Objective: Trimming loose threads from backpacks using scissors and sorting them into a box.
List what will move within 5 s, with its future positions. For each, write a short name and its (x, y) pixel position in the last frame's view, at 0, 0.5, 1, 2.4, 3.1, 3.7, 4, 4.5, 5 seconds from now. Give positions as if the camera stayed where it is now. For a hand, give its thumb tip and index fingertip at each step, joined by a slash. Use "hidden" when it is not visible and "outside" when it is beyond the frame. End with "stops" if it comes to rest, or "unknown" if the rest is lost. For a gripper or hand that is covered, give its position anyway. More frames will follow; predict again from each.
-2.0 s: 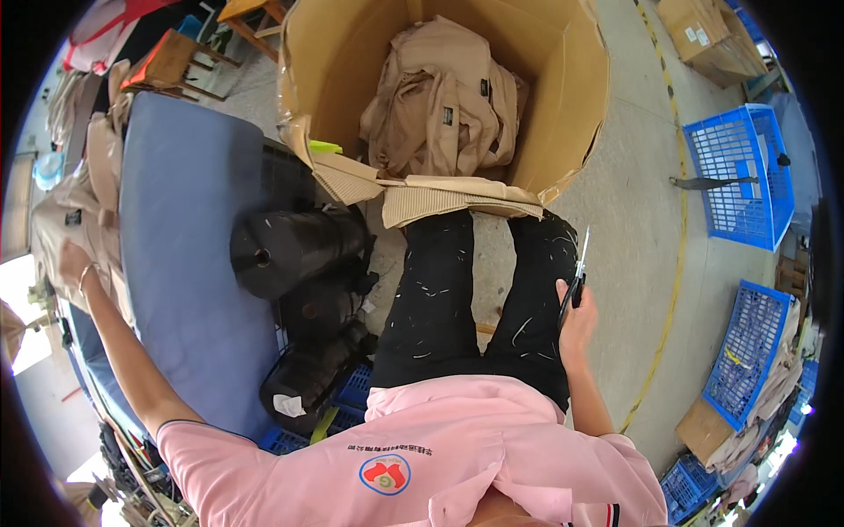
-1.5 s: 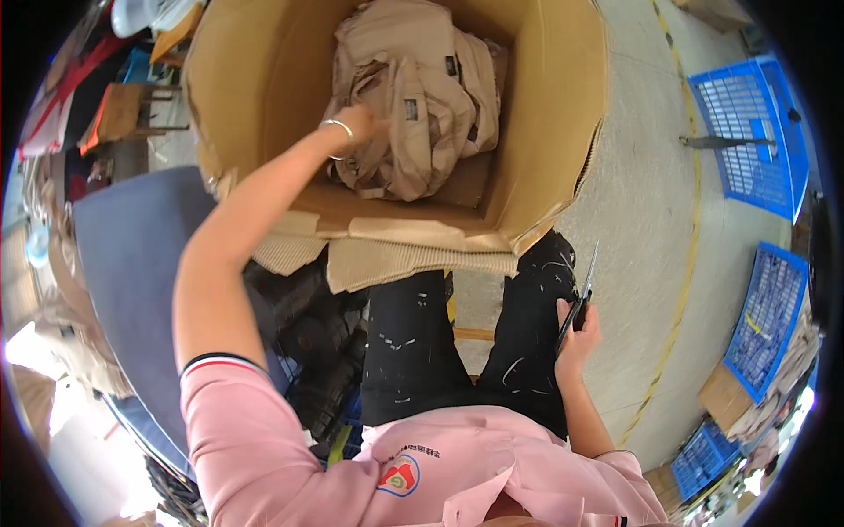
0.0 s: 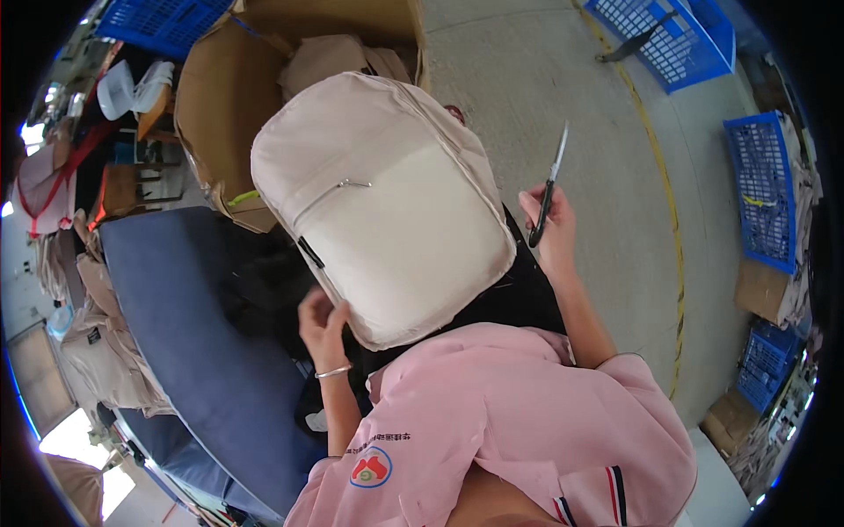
black-handled scissors: (550, 188) (515, 182) (507, 199) (499, 219) (489, 210) (485, 212) (489, 212) (501, 173) (473, 135)
beige backpack: (382, 211) (390, 212) (399, 215) (402, 211) (396, 209) (391, 210) (388, 211) stops
left hand: (336, 304)/(325, 293) outside (456, 179)/(465, 166) (442, 154)/(442, 153) (448, 153)/(456, 144) (446, 150)/(459, 137) (436, 146)/(451, 122) (335, 306)/(333, 299) (346, 271)/(346, 267)
right hand: (524, 196)/(529, 198) (492, 202)/(502, 198) (489, 221)/(502, 208) (485, 254)/(519, 232) (475, 245)/(511, 225) (477, 246)/(506, 228) (473, 242)/(509, 234) (477, 199)/(508, 204) (451, 163)/(472, 158)

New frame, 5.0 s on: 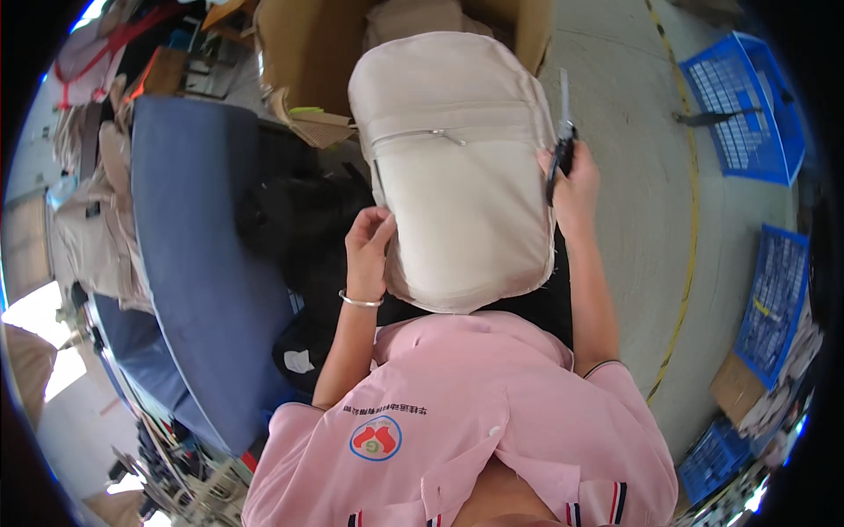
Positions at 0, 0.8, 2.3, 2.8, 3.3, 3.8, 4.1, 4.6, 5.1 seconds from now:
black-handled scissors: (564, 137) (599, 175) (579, 219) (570, 210) (571, 213) (567, 212) (566, 213) (567, 204) (558, 212)
beige backpack: (456, 171) (482, 171) (467, 191) (468, 197) (468, 197) (472, 193) (471, 194) (470, 192) (449, 191)
left hand: (391, 218)/(391, 214) (411, 192)/(412, 189) (492, 116)/(487, 111) (496, 122)/(491, 120) (496, 122)/(491, 121) (507, 122)/(502, 122) (506, 126)/(501, 123) (508, 123)/(503, 119) (449, 84)/(448, 79)
right hand: (535, 153)/(554, 157) (569, 179)/(579, 185) (557, 253)/(593, 220) (544, 255)/(592, 231) (545, 251)/(593, 233) (540, 252)/(587, 232) (541, 249)/(584, 237) (543, 243)/(585, 227) (536, 245)/(576, 238)

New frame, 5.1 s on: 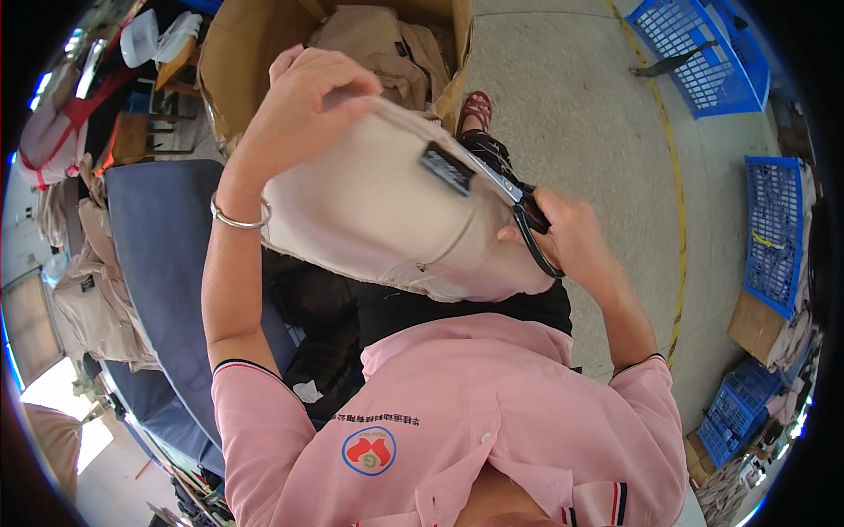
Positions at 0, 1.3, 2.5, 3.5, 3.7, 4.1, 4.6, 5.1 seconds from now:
black-handled scissors: (516, 198) (535, 195) (424, 70) (423, 65) (428, 58) (417, 49) (520, 72) (532, 134)
beige backpack: (396, 204) (371, 198) (366, 196) (369, 197) (369, 197) (369, 196) (362, 195) (217, 241)
left hand: (370, 101)/(369, 96) (336, 229)/(340, 216) (304, 208)/(310, 203) (312, 210)/(313, 197) (312, 209)/(314, 197) (311, 208)/(314, 197) (316, 231)/(305, 218) (173, 308)/(170, 296)
right hand: (500, 236)/(542, 219) (515, 205)/(524, 220) (424, 94)/(456, 66) (427, 94)/(455, 64) (431, 86)/(459, 56) (426, 76)/(449, 39) (501, 87)/(530, 90) (527, 156)/(547, 151)

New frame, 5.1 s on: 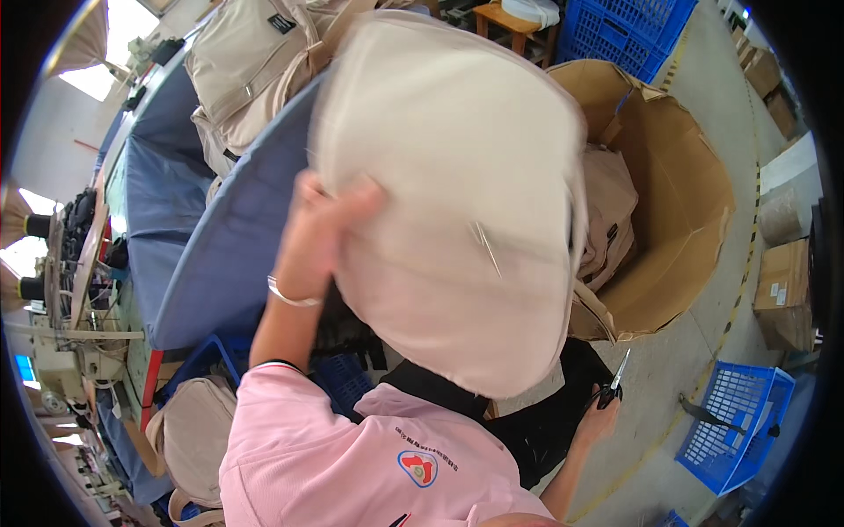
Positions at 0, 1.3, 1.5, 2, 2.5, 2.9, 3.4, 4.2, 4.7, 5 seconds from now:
black-handled scissors: (615, 383) (602, 404) (618, 416) (602, 410) (601, 404) (604, 395) (632, 422) (657, 415) (629, 400) (592, 430)
beige backpack: (448, 204) (246, 30) (248, 46) stops
beige backpack: (604, 211) (604, 211) (604, 211) (570, 214) (595, 228) (655, 224) (566, 346) (574, 362) (560, 346) (567, 354)
left hand: (358, 187)/(357, 166) (271, 58)/(272, 53) (329, 6)/outside (573, 259)/(565, 255) (602, 187)/(600, 189) (532, 180)/(577, 178) (443, 356)/(456, 344) (477, 267)/(474, 259) (442, 347)/(445, 345) (438, 368)/(414, 367)
right hand: (598, 390)/(608, 400) (589, 404)/(603, 416) (603, 405)/(609, 418) (594, 403)/(600, 421) (591, 393)/(598, 409) (597, 387)/(593, 399) (631, 424)/(607, 408) (639, 401)/(635, 405) (611, 386)/(616, 390) (580, 416)/(584, 422)

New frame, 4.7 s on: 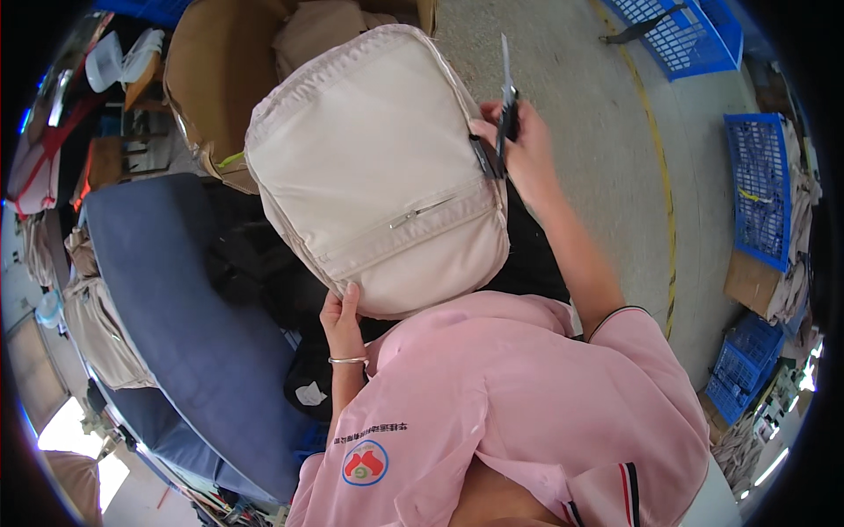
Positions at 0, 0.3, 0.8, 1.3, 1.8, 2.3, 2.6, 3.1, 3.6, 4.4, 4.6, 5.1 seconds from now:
black-handled scissors: (508, 105) (525, 166) (494, 153) (523, 182) (514, 170) (511, 173) (534, 173) (525, 158) (558, 150) (538, 119) (543, 115) (528, 93)
beige backpack: (376, 174) (384, 171) (391, 171) (427, 146) (435, 144) (427, 140) (411, 141) (383, 146) (252, 132) (390, 175) (389, 177) (407, 153)
left hand: (346, 286)/(352, 278) (355, 303)/(350, 322) (453, 100)/(459, 96) (461, 81)/(460, 80) (450, 84)/(455, 83) (452, 81)/(457, 80) (370, 109)/(362, 86) (330, 258)/(337, 249) (204, 267)/(199, 254) (349, 87)/(349, 80) (345, 95)/(342, 90) (389, 70)/(384, 68)
right hand: (471, 124)/(489, 116) (493, 175)/(510, 171) (476, 169)/(497, 154) (501, 217)/(534, 187) (500, 212)/(537, 187) (499, 207)/(532, 193) (511, 190)/(534, 196) (507, 164)/(518, 184) (553, 151)/(536, 166) (517, 138)/(536, 138) (521, 138)/(546, 131) (535, 134)/(554, 89)

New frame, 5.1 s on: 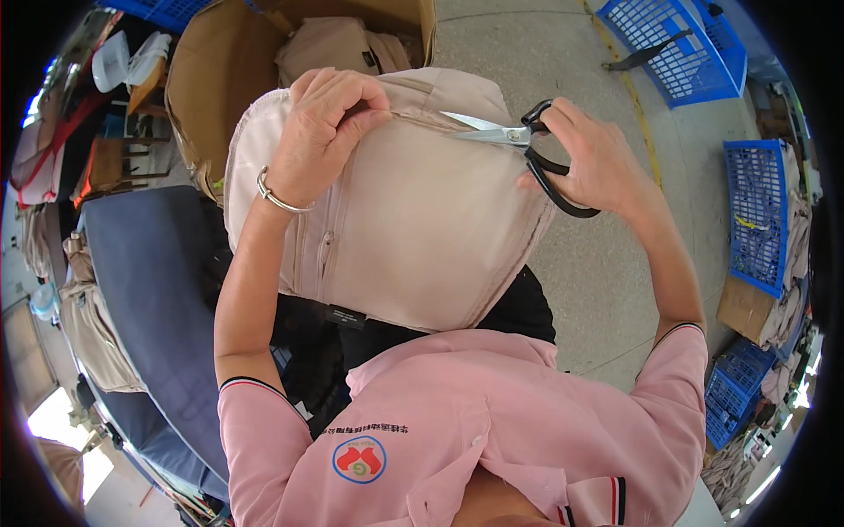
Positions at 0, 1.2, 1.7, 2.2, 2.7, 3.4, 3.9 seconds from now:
black-handled scissors: (521, 137) (530, 149) (513, 138) (554, 128) (516, 269) (584, 168) (580, 168)
beige backpack: (393, 204) (407, 193) (407, 191) (401, 195) (207, 210) (85, 383) (117, 375)
left hand: (379, 114)/(374, 112) (423, 108)/(419, 104) (423, 105)/(423, 101) (383, 119)/(384, 100) (85, 309)/(88, 303) (86, 469)/(91, 474) (381, 263)/(360, 248)
right hand: (525, 180)/(548, 133) (513, 187)/(555, 163) (509, 175)/(545, 147) (530, 155)/(561, 156) (523, 284)/(539, 263) (569, 178)/(590, 184) (559, 172)/(585, 181)

